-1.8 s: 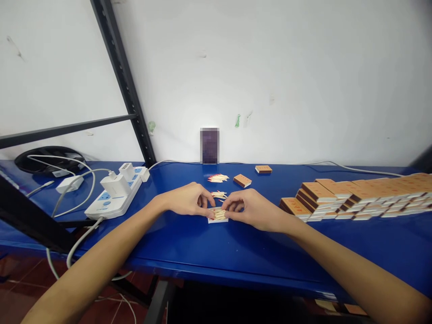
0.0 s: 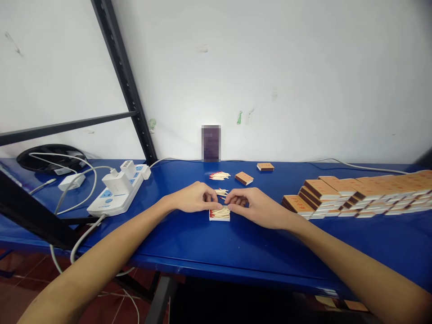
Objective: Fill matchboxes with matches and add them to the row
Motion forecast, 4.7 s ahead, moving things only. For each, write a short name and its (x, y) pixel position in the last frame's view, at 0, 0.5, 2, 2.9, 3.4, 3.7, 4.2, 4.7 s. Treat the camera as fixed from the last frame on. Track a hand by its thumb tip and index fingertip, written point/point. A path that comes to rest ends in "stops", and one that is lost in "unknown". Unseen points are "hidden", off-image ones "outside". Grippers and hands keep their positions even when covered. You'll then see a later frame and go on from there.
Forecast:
small bunch of red-tipped matches: (221, 192) (221, 192) (219, 192) (220, 193) (220, 206) (221, 208) (221, 210) (220, 212)
left hand: (225, 209)/(217, 210) (225, 210)/(217, 210) (218, 196)/(218, 189) (221, 193)/(218, 197) (220, 211)/(221, 209) (219, 213)/(220, 209) (222, 214)/(221, 210) (219, 208)/(218, 205)
right hand: (227, 206)/(227, 208) (225, 206)/(224, 207) (222, 194)/(220, 191) (224, 192)/(223, 196) (224, 208)/(226, 211) stops

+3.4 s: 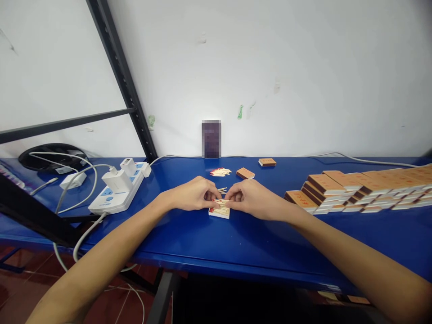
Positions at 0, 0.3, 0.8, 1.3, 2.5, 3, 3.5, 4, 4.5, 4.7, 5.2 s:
single red-tipped match: hidden hidden hidden hidden (220, 236) (220, 236) (220, 236) (220, 236) (219, 234) (235, 211) hidden
left hand: (221, 208)/(221, 206) (220, 210)/(221, 205) (222, 211)/(221, 207) (219, 205)/(218, 201) (221, 212)/(218, 207) (217, 222)/(218, 201) (219, 217)/(217, 206) (220, 205)/(216, 203) (224, 196)/(223, 193) (219, 193)/(219, 193) (212, 192)/(213, 196)
right hand: (225, 204)/(226, 208) (227, 207)/(226, 208) (227, 206)/(225, 208) (225, 207)/(225, 206) (223, 210)/(221, 207) (226, 197)/(222, 198) (229, 199)/(223, 196) (225, 211)/(222, 209) (224, 230)/(228, 238) (228, 204)/(229, 209) (224, 207)/(212, 198)

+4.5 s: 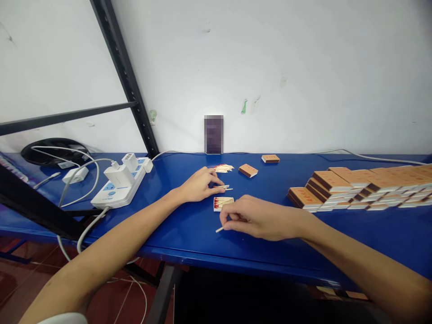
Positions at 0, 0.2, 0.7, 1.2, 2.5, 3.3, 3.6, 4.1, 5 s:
single red-tipped match: (221, 229) (238, 206) hidden hidden hidden hidden hidden hidden hidden
left hand: (226, 191)/(225, 188) (221, 188)/(221, 189) (214, 188)/(215, 191) (224, 182)/(223, 187) (215, 195)/(213, 197) (224, 209)/(222, 207) (217, 193)/(216, 191) (219, 190)/(216, 193) (218, 209)/(216, 203)
right hand: (227, 225)/(231, 233) (231, 199)/(231, 204) (227, 202)/(214, 193) (230, 188)/(228, 185) (237, 208)/(239, 212) (237, 200)/(237, 203) (236, 204)/(232, 199) (234, 203)/(230, 198) (233, 203)/(227, 197)

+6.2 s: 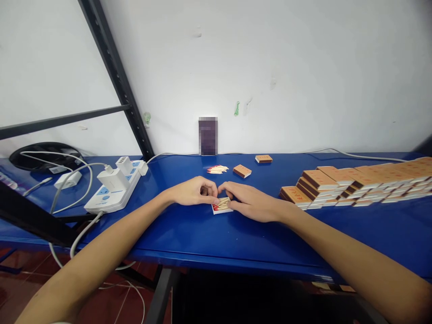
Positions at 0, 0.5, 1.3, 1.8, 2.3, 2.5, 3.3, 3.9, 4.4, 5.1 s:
white matchbox tray: (222, 206) (221, 206) (224, 200) (224, 199) (220, 199) (220, 197) hidden hidden hidden hidden
brown matchbox sleeve: (242, 171) (242, 171) (239, 172) (242, 191) (238, 201) (236, 200) (229, 195) (286, 187) (295, 191) hidden
brown matchbox sleeve: (264, 159) (264, 159) (264, 159) (264, 159) (264, 159) (264, 159) (264, 159) (264, 159) (264, 159) (251, 164)
left hand: (222, 204)/(215, 204) (223, 202)/(213, 199) (219, 181)/(213, 186) (214, 191)/(216, 189) (225, 205)/(214, 199) (226, 203)/(214, 197) (230, 209)/(228, 192) (155, 161)/(152, 161) (153, 167)/(153, 166) (157, 169)/(162, 162)
right hand: (228, 200)/(223, 201) (223, 211)/(221, 202) (236, 178)/(232, 170) (247, 198)/(238, 187) (248, 210)/(239, 200) (241, 207)/(233, 195) (227, 203)/(222, 193) (285, 190)/(292, 188) (267, 165)/(268, 164) (241, 167)/(240, 167)

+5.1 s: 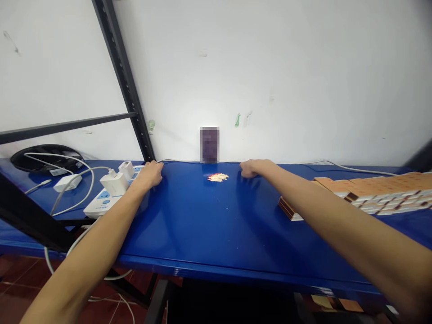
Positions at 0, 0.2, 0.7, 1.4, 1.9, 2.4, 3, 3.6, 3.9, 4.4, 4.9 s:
white matchbox tray: hidden (184, 179) (223, 212) (221, 212) (221, 212) (224, 216) stops
pile of red-tipped matches: (217, 177) (215, 177) (219, 182) stops
left hand: (159, 174)/(164, 168) (183, 175)/(189, 174) (224, 203)/(221, 205) (213, 193)/(214, 192) (215, 191)/(216, 192) (216, 192)/(215, 195) (222, 199)/(213, 199) (213, 191)/(217, 189) stops
right hand: (242, 176)/(241, 175) (219, 175)/(220, 167) (217, 184)/(213, 181) (225, 189)/(222, 190) (223, 202)/(221, 205) (228, 191)/(225, 192) (223, 189)/(223, 192) (228, 188)/(224, 189) (226, 188)/(224, 190) (228, 190)/(226, 192) (227, 188)/(224, 189)

